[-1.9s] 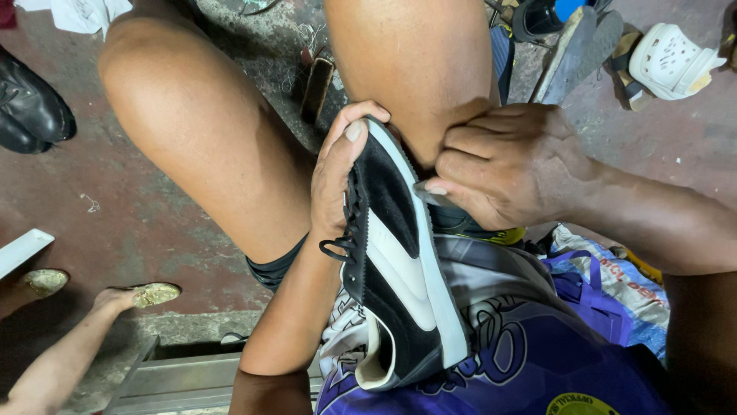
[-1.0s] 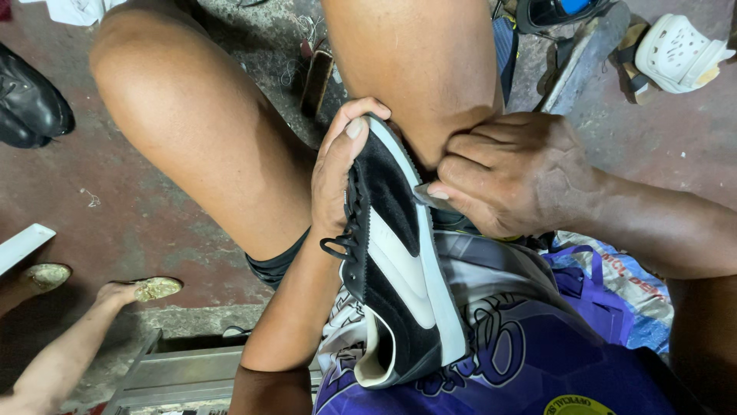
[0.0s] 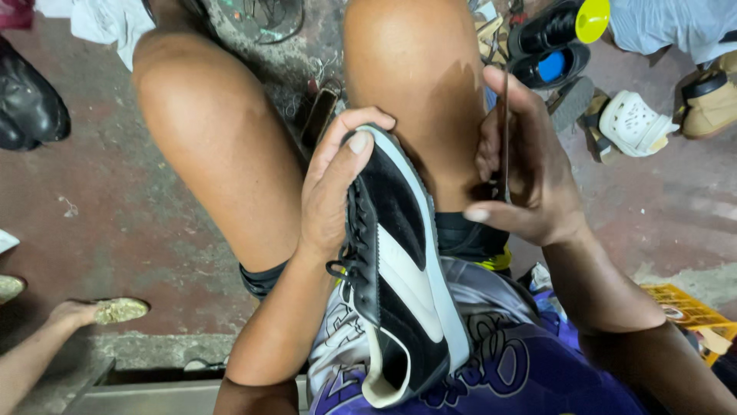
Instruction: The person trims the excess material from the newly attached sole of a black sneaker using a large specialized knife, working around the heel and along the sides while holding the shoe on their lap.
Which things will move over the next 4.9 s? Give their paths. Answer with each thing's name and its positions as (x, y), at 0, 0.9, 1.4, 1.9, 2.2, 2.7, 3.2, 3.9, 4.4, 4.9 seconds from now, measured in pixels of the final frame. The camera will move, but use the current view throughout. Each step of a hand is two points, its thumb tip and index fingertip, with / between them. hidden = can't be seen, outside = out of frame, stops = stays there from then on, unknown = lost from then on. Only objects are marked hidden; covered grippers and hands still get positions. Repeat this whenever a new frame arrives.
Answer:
black and white sneaker: (401, 267) (381, 266) (360, 261) (345, 268) (368, 269) (360, 264) (359, 269) (387, 265) stops
large curved-blade knife: (504, 144) (441, 169) (459, 201) (478, 184) (418, 161) (402, 176) (499, 174) (421, 184) (421, 194) (422, 199)
left hand: (364, 135)/(387, 121) (326, 144)/(350, 124) (282, 142)/(314, 117) (259, 151)/(301, 125) (297, 145)/(326, 121) (291, 147)/(319, 121) (289, 150)/(319, 128) (357, 140)/(385, 135) (356, 135)/(388, 128) (360, 143)/(387, 135)
right hand: (466, 206)/(491, 77) (409, 208)/(393, 128) (432, 229)/(423, 156) (474, 238)/(428, 132) (396, 208)/(373, 123) (382, 226)/(362, 142) (512, 161)/(458, 122) (432, 178)/(423, 157) (427, 196)/(427, 166) (429, 207)/(436, 177)

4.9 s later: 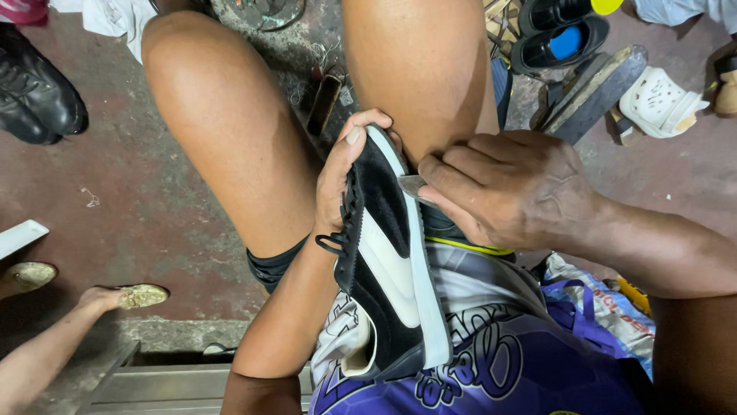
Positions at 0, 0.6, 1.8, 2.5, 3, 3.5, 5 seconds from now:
large curved-blade knife: (417, 188) (421, 193) (422, 203) (426, 207) (422, 206) (424, 212) (426, 216)
right hand: (424, 196)/(430, 165) (429, 202)/(432, 171) (436, 209)/(437, 183) (435, 208)/(436, 183) (431, 210)/(436, 187) (434, 215)/(436, 192) (435, 219)/(435, 194)

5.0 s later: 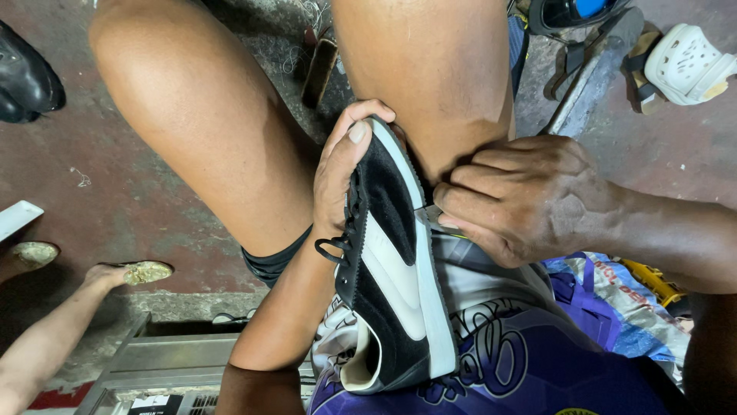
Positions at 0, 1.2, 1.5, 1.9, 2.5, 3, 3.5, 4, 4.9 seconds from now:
black and white sneaker: (391, 258) (393, 258) (391, 257) (392, 257) (392, 257) (394, 255) (393, 257) (394, 264) (370, 301)
large curved-blade knife: (433, 217) (435, 220) (436, 227) (431, 220) (438, 230) (434, 223) (441, 257) (607, 131) (446, 263)
left hand: (360, 125)/(388, 117) (363, 126)/(388, 117) (359, 126)/(385, 118) (361, 123)/(385, 118) (361, 124)/(385, 119) (365, 122)/(386, 116) (362, 123)/(386, 114) (342, 118)/(364, 98) (268, 172)/(312, 121)
right hand: (443, 222)/(443, 192) (445, 223)/(447, 199) (451, 227)/(450, 202) (441, 221)/(443, 197) (458, 229)/(445, 205) (450, 220)/(444, 197) (474, 248)/(460, 235) (652, 174)/(557, 55) (421, 322)/(389, 191)

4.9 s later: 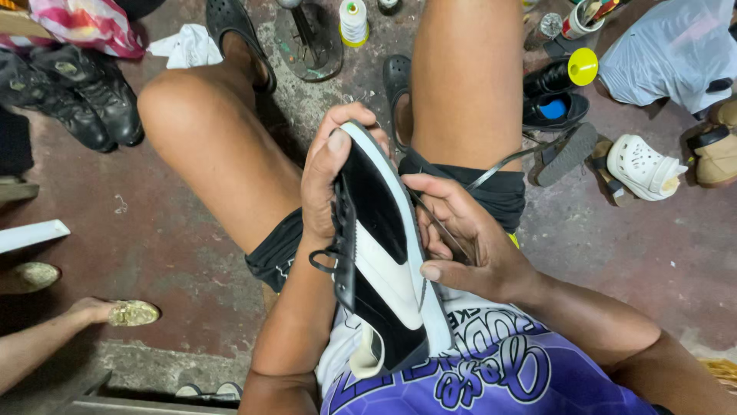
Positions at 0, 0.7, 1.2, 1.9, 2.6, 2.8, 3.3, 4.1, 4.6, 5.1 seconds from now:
black and white sneaker: (385, 251) (379, 256) (379, 239) (382, 230) (391, 205) (423, 213) (438, 196) (446, 189) stops
large curved-blade knife: (443, 231) (422, 148) (412, 160) (441, 202) (584, 91) (564, 138) (508, 163) (501, 162) (506, 136) (506, 164)
left hand: (339, 135)/(367, 119) (351, 132)/(376, 125) (346, 119)/(371, 118) (320, 120)/(351, 105) (391, 103)/(404, 96) (446, 112)/(450, 100) (461, 95)/(469, 92) (448, 82)/(465, 93) (455, 82)/(472, 92) (449, 82)/(466, 90)
right hand: (422, 273)/(407, 179) (402, 181)/(398, 97) (405, 173)/(389, 122) (444, 177)/(411, 174) (533, 101)/(547, 85) (527, 111)/(527, 77) (483, 135)/(496, 95) (484, 135)/(480, 95) (483, 109)/(487, 76) (487, 135)/(485, 96)

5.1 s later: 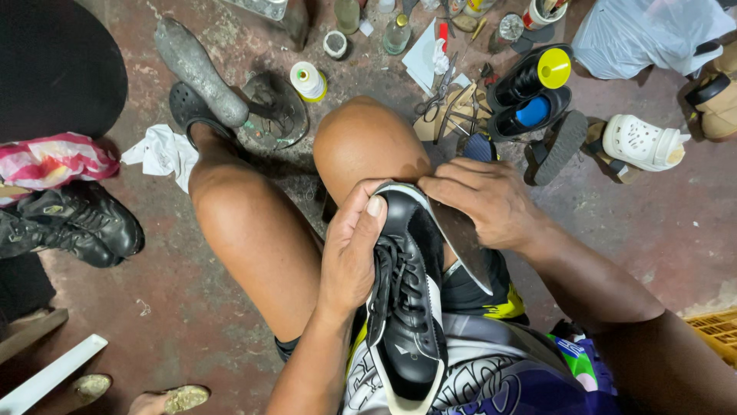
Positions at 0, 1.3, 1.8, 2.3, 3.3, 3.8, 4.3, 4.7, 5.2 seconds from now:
black and white sneaker: (407, 294) (406, 296) (409, 298) (410, 297) (406, 295) (411, 298) (417, 305) (425, 306) (421, 294)
large curved-blade knife: (462, 240) (458, 237) (465, 239) (461, 226) (460, 219) (473, 234) (453, 207) (534, 165) (531, 163)
left hand: (380, 200)/(402, 190) (381, 201)/(402, 192) (392, 214)/(404, 201) (393, 214)/(406, 203) (396, 209)/(408, 199) (403, 218)/(413, 204) (415, 230)/(419, 210) (427, 245)/(425, 216) (452, 268)/(422, 215)
right hand: (438, 214)/(424, 183) (431, 215)/(419, 179) (434, 234)/(422, 183) (434, 223)/(418, 176) (435, 211)/(418, 168) (445, 238)/(426, 179) (446, 205)/(431, 170) (468, 192)/(449, 190) (466, 214)/(457, 208)

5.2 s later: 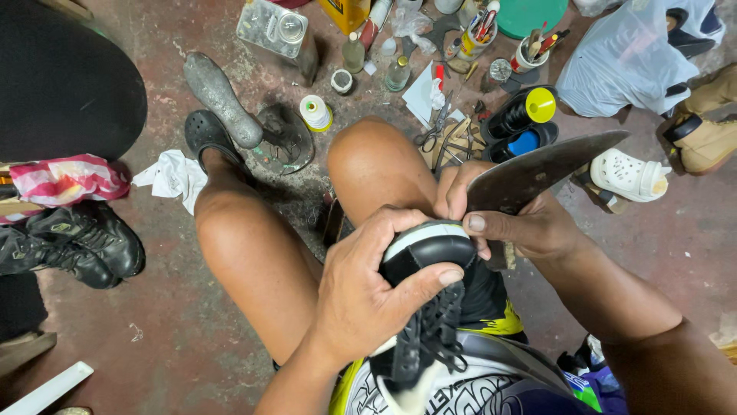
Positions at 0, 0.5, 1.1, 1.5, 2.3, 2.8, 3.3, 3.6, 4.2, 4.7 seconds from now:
black and white sneaker: (424, 300) (403, 237) (378, 264) (366, 258) (338, 274) (349, 242) (300, 247) (282, 267) (284, 357) (310, 315)
large curved-blade knife: (527, 178) (517, 173) (512, 202) (494, 188) (498, 207) (492, 170) (400, 171) (373, 205) (469, 229) (481, 192)
left hand: (454, 275)/(426, 225) (418, 266)/(368, 216) (362, 333)/(346, 313) (329, 323)/(326, 308) (344, 345)/(363, 273) (266, 277)/(322, 231) (206, 292)/(275, 227) (191, 332)/(271, 256) (383, 389)/(375, 336) (355, 375)/(352, 314)
right hand: (467, 225)/(458, 219) (452, 217)/(455, 186) (445, 242)/(447, 200) (430, 230)/(430, 185) (436, 243)/(435, 208) (435, 210)/(429, 190) (351, 219)/(346, 189) (336, 250)/(333, 224) (390, 284)/(382, 246) (416, 224)/(403, 213)

